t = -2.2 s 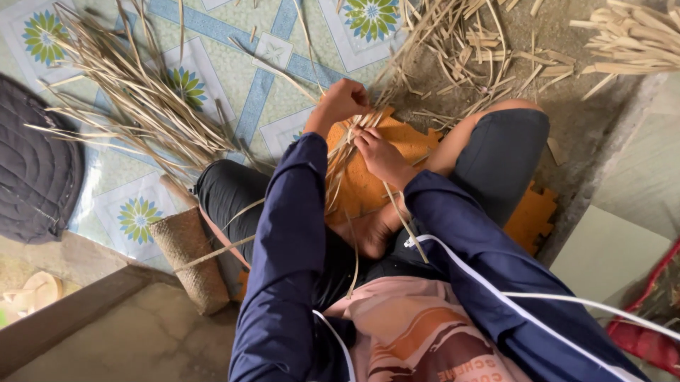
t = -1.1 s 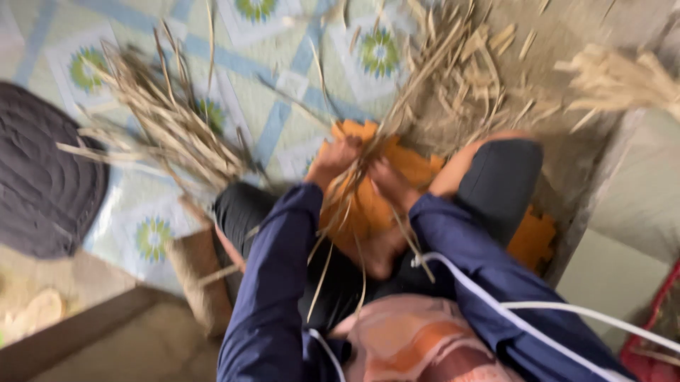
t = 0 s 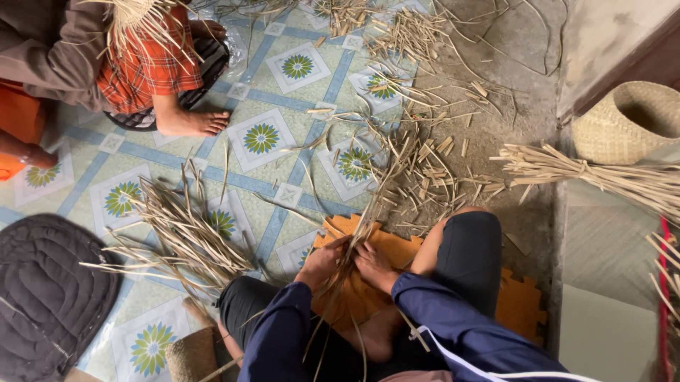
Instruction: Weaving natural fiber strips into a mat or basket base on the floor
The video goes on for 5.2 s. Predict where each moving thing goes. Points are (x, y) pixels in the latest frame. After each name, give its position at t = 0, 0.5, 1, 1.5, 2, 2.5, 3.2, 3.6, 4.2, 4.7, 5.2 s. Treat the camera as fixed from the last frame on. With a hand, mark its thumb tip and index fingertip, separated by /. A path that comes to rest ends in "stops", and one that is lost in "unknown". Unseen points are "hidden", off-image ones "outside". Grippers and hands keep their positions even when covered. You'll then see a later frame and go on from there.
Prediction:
left hand: (343, 256)/(343, 258) (355, 296)/(356, 296) (339, 244)/(341, 234) (347, 252)/(345, 241) (346, 254)/(343, 243) (346, 255)/(344, 243) (352, 254)/(345, 244) (348, 251)/(345, 242) (342, 254)/(339, 244) stops
right hand: (357, 262)/(357, 261) (362, 263)/(344, 243) (358, 261)/(343, 243) (356, 240)/(345, 235) (357, 236)/(345, 237) (357, 238)/(350, 236) (353, 251)/(352, 241) (348, 251)/(347, 239) (346, 247)/(341, 239) (348, 243)/(342, 240) (365, 258)/(373, 247)

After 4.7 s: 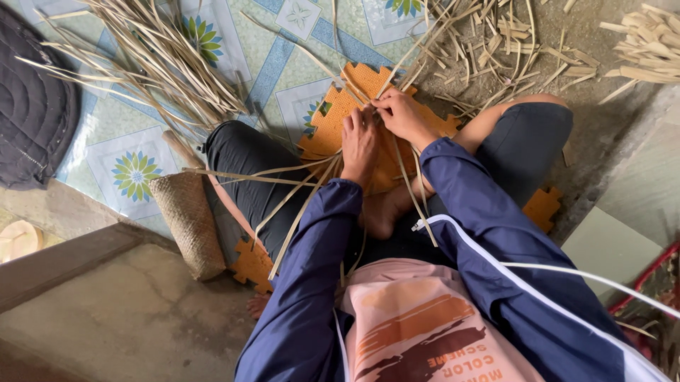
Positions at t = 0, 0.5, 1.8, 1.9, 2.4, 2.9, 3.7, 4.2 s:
woven base of fiber strips: (372, 109) (377, 113) (376, 111) (374, 109) (364, 122) (365, 118) stops
single long fiber strip: hidden hidden hidden hidden hidden hidden (186, 125) (97, 93)
left hand: (373, 126)/(368, 108) (372, 129)/(365, 106) (372, 130)/(366, 104) (375, 130)/(367, 104) (359, 138)/(351, 125) (301, 144)/(297, 145) (219, 124)/(211, 121) (86, 90)/(102, 95)
right hand: (377, 112)/(370, 105) (393, 134)/(407, 122) (389, 119)/(386, 110) (383, 114)/(378, 105) (368, 112)/(365, 105) (364, 113)/(358, 104) stops

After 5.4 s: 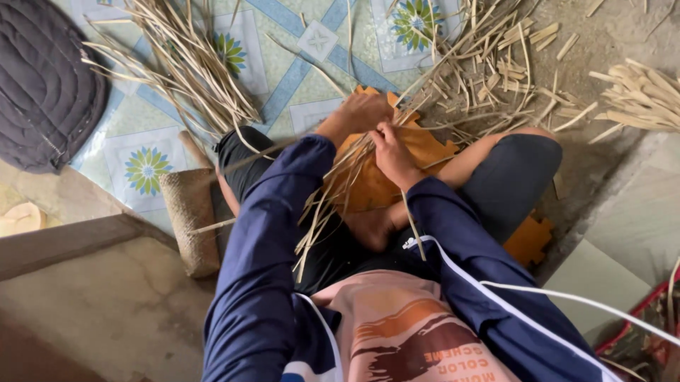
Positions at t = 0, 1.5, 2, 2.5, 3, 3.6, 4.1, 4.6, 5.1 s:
single long fiber strip: (287, 145) (326, 71) (305, 64) (338, 57) (301, 64) (309, 88) (309, 64) (308, 68) (316, 74)
left hand: (389, 118)/(388, 122) (385, 115)/(387, 113) (355, 73)/(353, 80) (347, 53)/(345, 56) (390, 110)/(393, 101) (381, 116)/(382, 117) (379, 113)/(383, 118) (378, 117)/(383, 120) (385, 121)/(384, 123)
right hand: (378, 144)/(371, 132) (389, 131)/(383, 125) (391, 131)/(389, 131) (402, 101)/(399, 96) (397, 106)/(396, 105) (391, 127)/(393, 125) (386, 133)/(385, 130) stops

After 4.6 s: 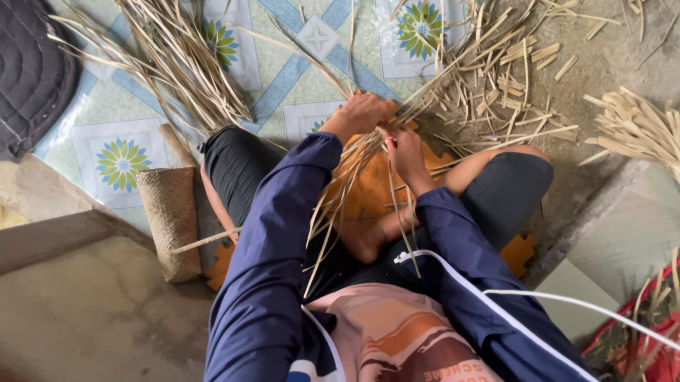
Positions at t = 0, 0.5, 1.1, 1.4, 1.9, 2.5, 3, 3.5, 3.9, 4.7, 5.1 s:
left hand: (380, 118)/(384, 121) (386, 122)/(386, 125) (382, 126)/(380, 127) (382, 130)/(378, 130) (379, 138)/(377, 136) (382, 138)/(383, 136) (382, 141)/(387, 136) (380, 143)/(387, 137) (379, 144)/(384, 139) (382, 147)/(381, 140) (370, 153)/(377, 158)
right hand: (384, 138)/(382, 133) (384, 138)/(384, 133) (381, 134)/(389, 132) (386, 133)/(389, 129) (384, 133)/(385, 127) (402, 111)/(402, 114) (394, 116)/(394, 109) (394, 116)/(400, 113) (389, 127)/(391, 123) (385, 138)/(387, 140) (396, 131)/(385, 127)

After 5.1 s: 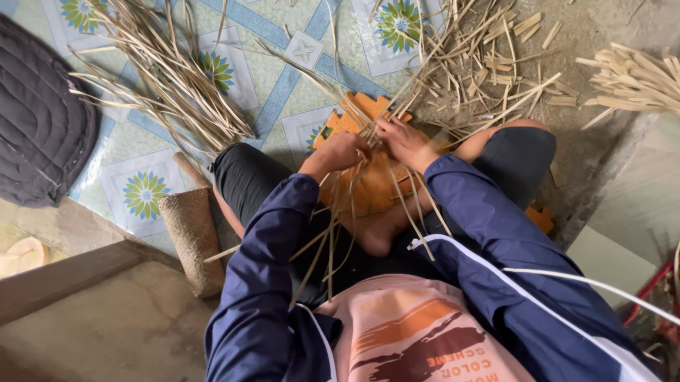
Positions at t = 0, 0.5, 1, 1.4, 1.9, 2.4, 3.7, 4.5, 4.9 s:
woven base of fiber strips: (373, 135) (373, 133) (375, 129) (379, 125) (383, 125) (381, 125) (382, 125) (385, 127) (387, 130)
left hand: (364, 155)/(372, 158) (362, 128)/(364, 129) (369, 129)/(366, 127) (379, 116)/(375, 121) (380, 115)/(386, 102) (378, 123)/(379, 124) (381, 122)/(374, 117) (375, 130)/(375, 132) (380, 130)/(383, 123)
right hand: (387, 130)/(375, 128) (372, 134)/(373, 131) (369, 130)/(374, 127) (375, 134)/(378, 127) (376, 136)/(372, 129) (374, 134)/(373, 128) (379, 134)/(379, 132) (384, 136)/(386, 118) (387, 141)/(391, 127)

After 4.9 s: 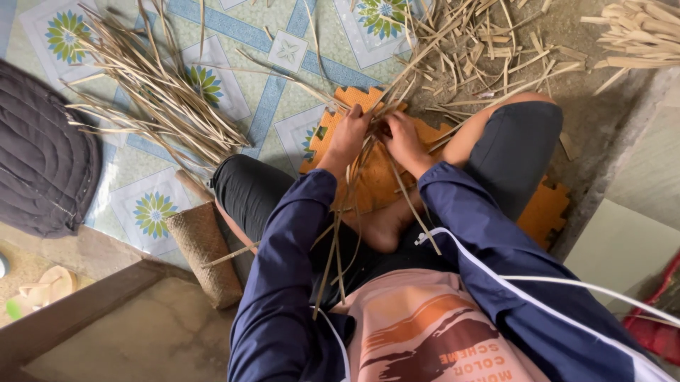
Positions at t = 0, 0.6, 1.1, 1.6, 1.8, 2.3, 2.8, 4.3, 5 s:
left hand: (368, 123)/(370, 116) (370, 130)/(366, 127) (373, 129)/(367, 129) (368, 130)/(367, 130) (374, 130)/(367, 130) (370, 120)/(369, 124) (372, 126)/(369, 129) (381, 131)/(371, 125) (377, 129)/(373, 121)
right hand: (376, 134)/(378, 120) (381, 120)/(379, 118) (379, 116)/(376, 117) (383, 113)/(381, 108) (381, 111)/(382, 109) (379, 112)/(386, 109) (386, 108)/(392, 104) (374, 117)/(381, 111) (375, 121)/(375, 118)

